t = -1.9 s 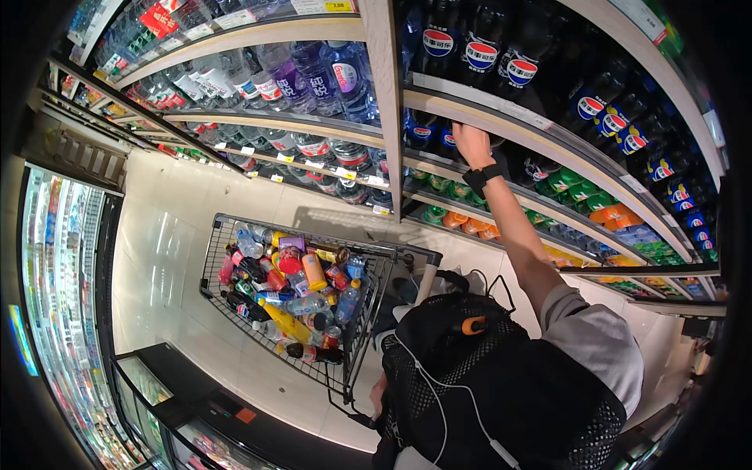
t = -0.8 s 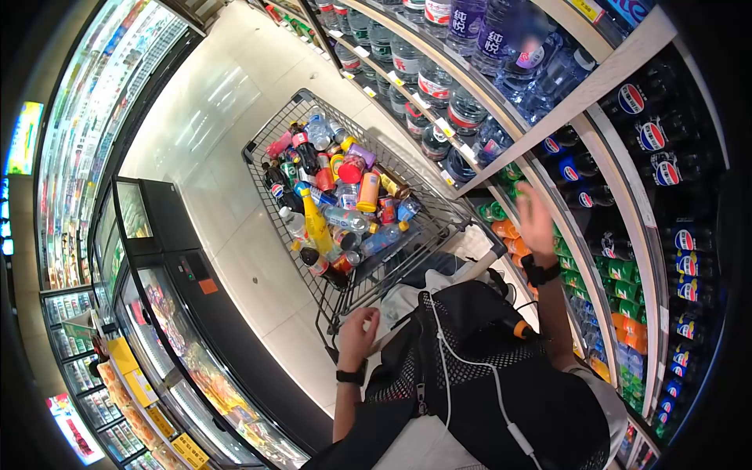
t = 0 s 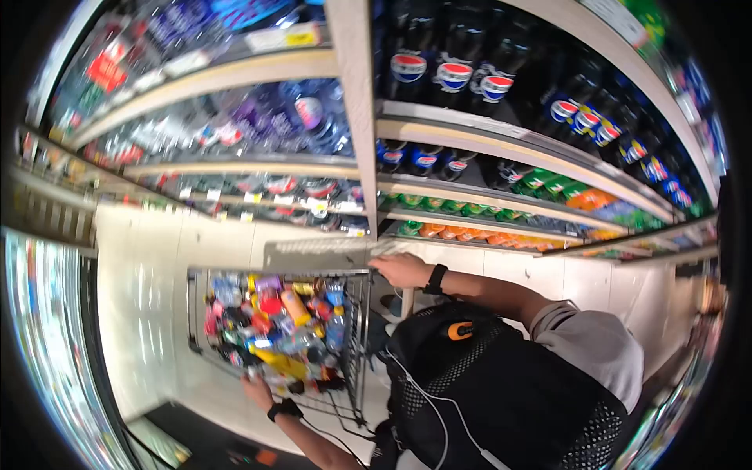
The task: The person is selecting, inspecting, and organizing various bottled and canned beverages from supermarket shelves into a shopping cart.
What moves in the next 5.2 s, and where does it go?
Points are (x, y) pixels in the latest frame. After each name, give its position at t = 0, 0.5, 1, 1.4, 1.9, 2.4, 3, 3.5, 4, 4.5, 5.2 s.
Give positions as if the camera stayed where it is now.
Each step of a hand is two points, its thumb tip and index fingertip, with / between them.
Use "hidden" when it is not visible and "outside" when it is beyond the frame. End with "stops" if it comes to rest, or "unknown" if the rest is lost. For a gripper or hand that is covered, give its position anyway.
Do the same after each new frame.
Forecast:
wire shopping cart: (288, 329) (206, 293) (177, 296) (183, 298) (201, 374) (361, 434) (381, 387) (368, 379) (378, 374) (376, 368) (368, 363)
small black Pepsi bottle: (233, 354) (233, 354) (233, 354) (156, 316) (179, 367) (492, 337) (600, 233) (574, 203) (565, 200) (488, 171) (488, 171)
left hand: (254, 370)/(243, 371) (207, 321)/(203, 327) (186, 313)/(177, 316) (171, 320)/(158, 321) (203, 390)/(173, 378) (480, 357)/(456, 346) (478, 348)/(452, 337) (466, 340)/(455, 343) (471, 338)/(460, 342) (462, 335)/(452, 339) (452, 333)/(443, 333)
right hand: (385, 273)/(371, 263) (300, 257)/(294, 249) (262, 263)/(257, 255) (273, 265)/(265, 255) (283, 321)/(275, 310) (503, 360)/(511, 293) (590, 246)/(610, 220) (564, 212)/(585, 184) (563, 197)/(580, 176) (558, 186)/(559, 174) (556, 189)/(556, 178)

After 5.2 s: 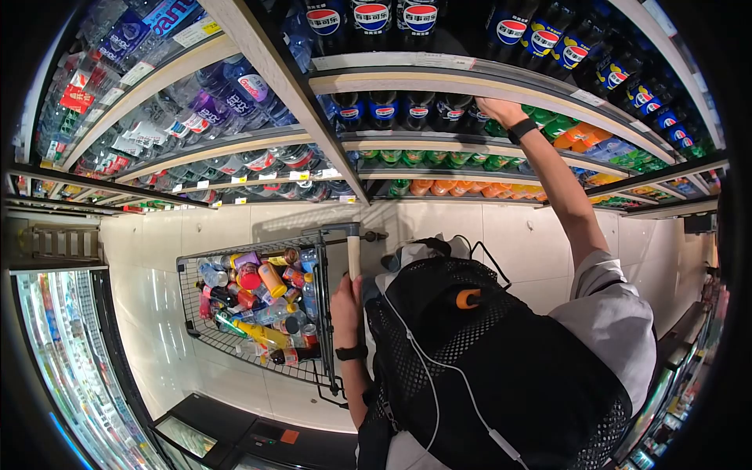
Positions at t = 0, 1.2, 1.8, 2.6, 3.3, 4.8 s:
wire shopping cart: (266, 308) (263, 305) (263, 305) (263, 305) (621, 401) (700, 297)
cream-label Coca-Cola bottle: (295, 355) (295, 355) (295, 355) outside hidden hidden
left hand: (358, 275)/(353, 277) (240, 373)/(244, 369) (197, 392)/(197, 399) outside (619, 399)/(614, 405) (696, 283)/(695, 285)
right hand: (475, 92)/(474, 80) (342, 256)/(345, 237) (304, 352)/(299, 341) (631, 417)/(638, 399) (698, 341)/(703, 330) (714, 291)/(714, 288)

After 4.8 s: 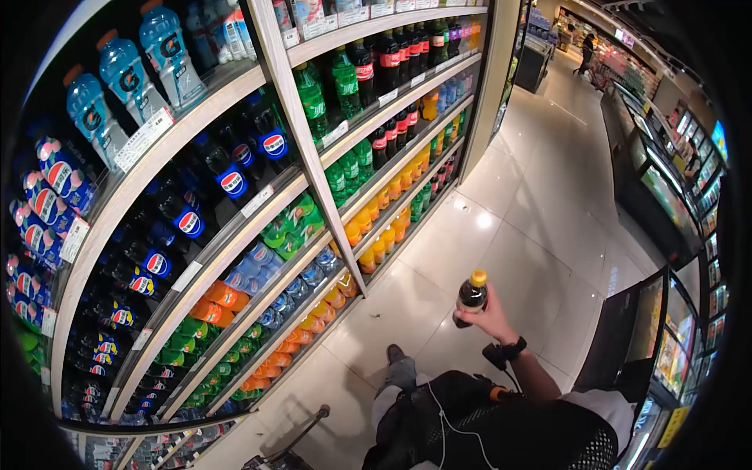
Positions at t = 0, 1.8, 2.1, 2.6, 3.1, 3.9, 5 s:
wire shopping cart: (276, 461) (503, 124) (511, 101) (513, 95) (513, 97) (509, 152) (512, 310)
cream-label Coca-Cola bottle: (471, 300) (512, 38) (504, 12) (488, 3) (488, 1) (481, 16) (481, 16)
left hand: (339, 388)/(333, 396) (526, 111)/(530, 122) (523, 90)/(527, 98) (527, 84)/(531, 89) (533, 86)/(536, 90) (527, 117)/(528, 122) (582, 267)/(577, 278)
right hand: (459, 313)/(469, 287) (508, 36)/(506, 34) (501, 15)/(501, 11) (485, 6)/(486, 1) (485, 6)/(487, 2) (488, 36)/(487, 34) (518, 209)/(512, 208)

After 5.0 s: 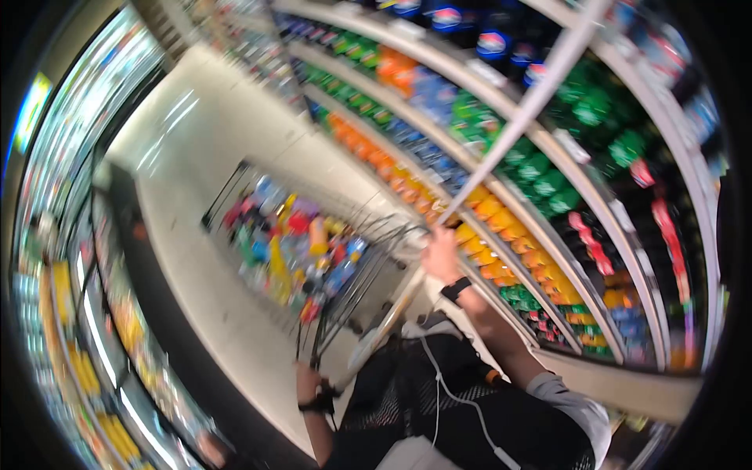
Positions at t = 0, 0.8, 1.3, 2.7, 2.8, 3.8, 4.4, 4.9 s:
wire shopping cart: (305, 258) (374, 206) (290, 198) (304, 264) stops
red-label Coca-Cola bottle: hidden hidden (244, 124) (570, 254) (631, 299) (656, 350) (672, 351) (703, 273)
left hand: (324, 382)/(311, 366) (473, 263)/(454, 256) (244, 162)/(241, 161) (583, 280)/(567, 264) (639, 320)/(631, 309) (649, 365)/(643, 360) (583, 386)/(592, 356) (485, 404)/(496, 386)
right hand: (425, 249)/(427, 238) (547, 186)/(550, 187) (376, 144)/(382, 144) (592, 244)/(582, 237) (666, 292)/(659, 285) (681, 337)/(681, 329) (699, 348)/(701, 339) unknown

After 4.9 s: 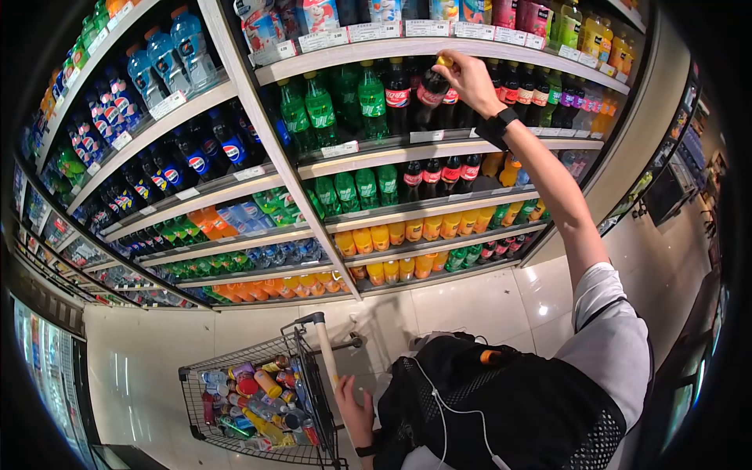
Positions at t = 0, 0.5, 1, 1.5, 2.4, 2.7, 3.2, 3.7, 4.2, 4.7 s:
wire shopping cart: (261, 397) (270, 377) (245, 379) (244, 420) (272, 373) (327, 373) (326, 347) (301, 327) (395, 271) (403, 267)
left hand: (369, 390)/(353, 375) (365, 363)/(357, 352) (325, 367)/(317, 358) (294, 440)/(284, 440) (309, 388)/(305, 386) (345, 370)/(336, 363) (360, 348)/(359, 346) (347, 332)/(336, 327) (401, 288)/(385, 293) (430, 267)/(427, 267)
right hand: (434, 66)/(442, 52) (425, 57)/(429, 47) (382, 77)/(391, 68) (267, 375)/(254, 370) (357, 329)/(337, 330) (425, 327)/(406, 330) (434, 317)/(424, 322) (416, 288)/(408, 296) (475, 229)/(470, 234) (479, 225)/(473, 228)

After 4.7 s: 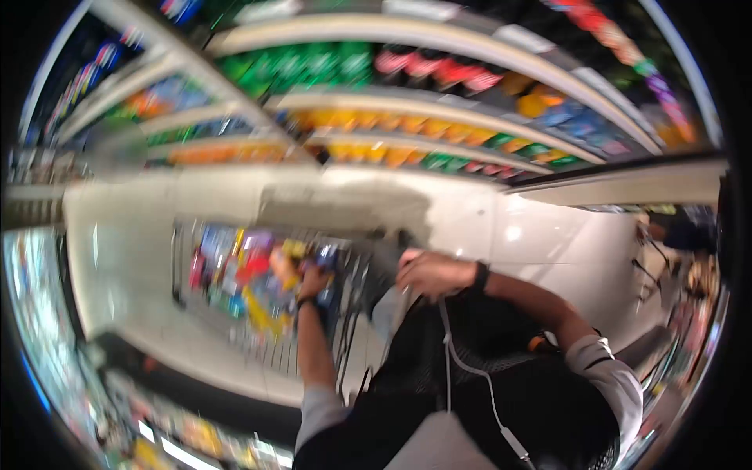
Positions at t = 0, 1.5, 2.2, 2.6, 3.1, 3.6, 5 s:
wire shopping cart: (264, 288) (425, 327) (425, 327) (425, 327) (425, 327) (425, 327) (345, 376)
clear bottle with blue label and yellow cap: hidden (648, 281) (675, 233) (682, 247) (683, 249) (699, 196) (635, 190)
left hand: (329, 271)/(326, 264) (684, 284)/(685, 260) (676, 282)/(673, 252) (676, 280)/(673, 252) (672, 278)/(670, 252) (634, 295)/(630, 281) (488, 392)/(479, 379)
right hand: (418, 287)/(402, 288) (669, 303)/(665, 274) (694, 251)/(691, 230) (704, 230)/(699, 221) (701, 234)/(698, 229) (691, 183)/(693, 180) (640, 167)/(641, 167)

